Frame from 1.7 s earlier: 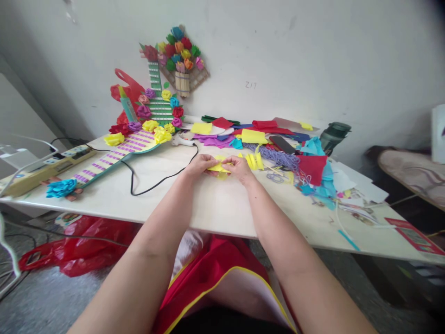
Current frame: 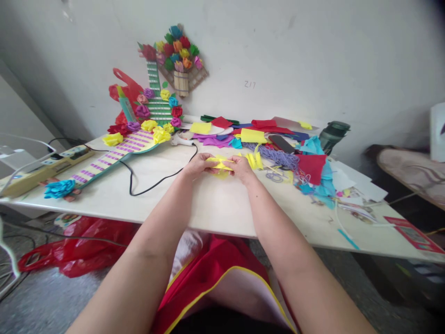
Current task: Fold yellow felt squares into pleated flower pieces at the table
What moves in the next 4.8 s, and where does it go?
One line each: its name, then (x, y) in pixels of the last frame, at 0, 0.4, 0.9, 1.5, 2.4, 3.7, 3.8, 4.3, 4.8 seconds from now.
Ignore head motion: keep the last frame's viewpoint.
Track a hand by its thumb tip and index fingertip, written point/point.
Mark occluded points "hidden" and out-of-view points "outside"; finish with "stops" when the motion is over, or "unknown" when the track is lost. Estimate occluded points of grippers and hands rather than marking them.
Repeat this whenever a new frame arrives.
left hand: (220, 164)/(216, 162) (220, 161)/(217, 163) (220, 164)/(217, 163) (217, 163)/(220, 159) (214, 161)/(217, 159) (211, 153)/(215, 151) (211, 149)/(214, 152) (220, 157)/(218, 163) (218, 157)/(216, 163)
right hand: (221, 162)/(225, 164) (221, 163)/(226, 165) (221, 163)/(224, 162) (222, 163)/(224, 160) (226, 162)/(224, 160) (223, 159)/(224, 157) (225, 158)/(225, 155) (225, 153)/(223, 154) (224, 155)/(228, 163)

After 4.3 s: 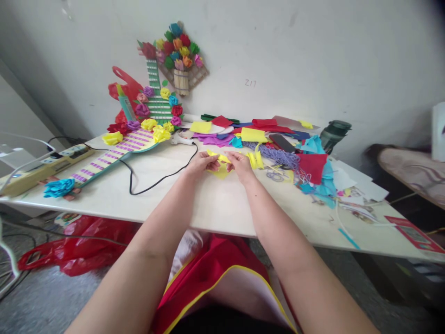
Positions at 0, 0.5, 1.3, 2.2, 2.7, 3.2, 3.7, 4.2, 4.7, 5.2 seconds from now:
right hand: (225, 152)/(223, 153) (225, 155)/(229, 162) (228, 150)/(228, 160) (227, 157)/(227, 154) (231, 152)/(227, 156) (224, 158)/(229, 163) (224, 156)/(226, 163) (221, 160)/(227, 166) (220, 161)/(225, 166) (220, 161)/(223, 168)

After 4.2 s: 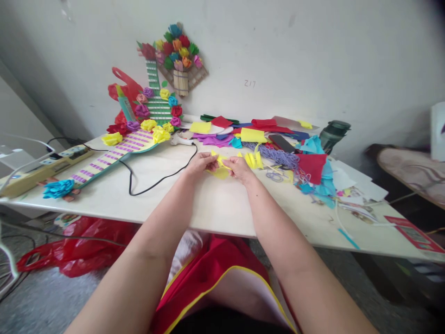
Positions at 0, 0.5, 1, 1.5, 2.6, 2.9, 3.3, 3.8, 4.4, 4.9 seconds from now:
left hand: (220, 156)/(217, 164) (217, 154)/(212, 160) (216, 150)/(215, 162) (220, 158)/(215, 163) (218, 155)/(211, 162) (217, 154)/(210, 162) (216, 153)/(208, 160) (222, 159)/(216, 164) (217, 152)/(212, 160) (211, 149)/(209, 157)
right hand: (220, 160)/(227, 166) (220, 161)/(224, 167) (220, 161)/(223, 168) (217, 165)/(221, 169) (215, 166)/(222, 173) (215, 165)/(219, 171) (216, 162)/(217, 169) (216, 164)/(220, 169) (215, 165)/(220, 171) (218, 162)/(220, 167)

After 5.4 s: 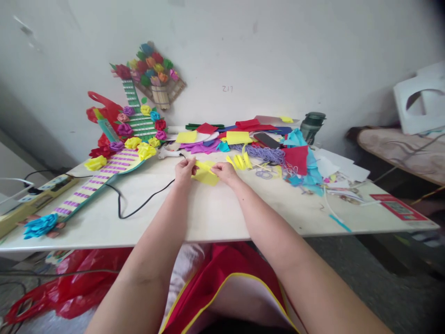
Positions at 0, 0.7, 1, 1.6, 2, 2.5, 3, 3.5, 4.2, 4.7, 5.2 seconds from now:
yellow felt square folded into a pleated petal: (204, 166) (233, 152) (231, 158) stops
flat yellow felt square: (207, 176) (207, 176) (207, 176) (210, 173) (210, 167) (213, 173) (211, 182) (210, 183) (208, 183) (205, 181) (205, 181)
left hand: (196, 157)/(194, 164) (199, 164)/(197, 166) (198, 169)/(198, 169) (199, 173)/(195, 171) (205, 164)/(198, 165) (206, 168)/(201, 167) (210, 175)/(205, 175) stops
right hand: (211, 170)/(211, 172) (238, 158)/(236, 156) (236, 162)/(235, 158) (239, 160)/(237, 158) (232, 157)/(230, 156) unknown

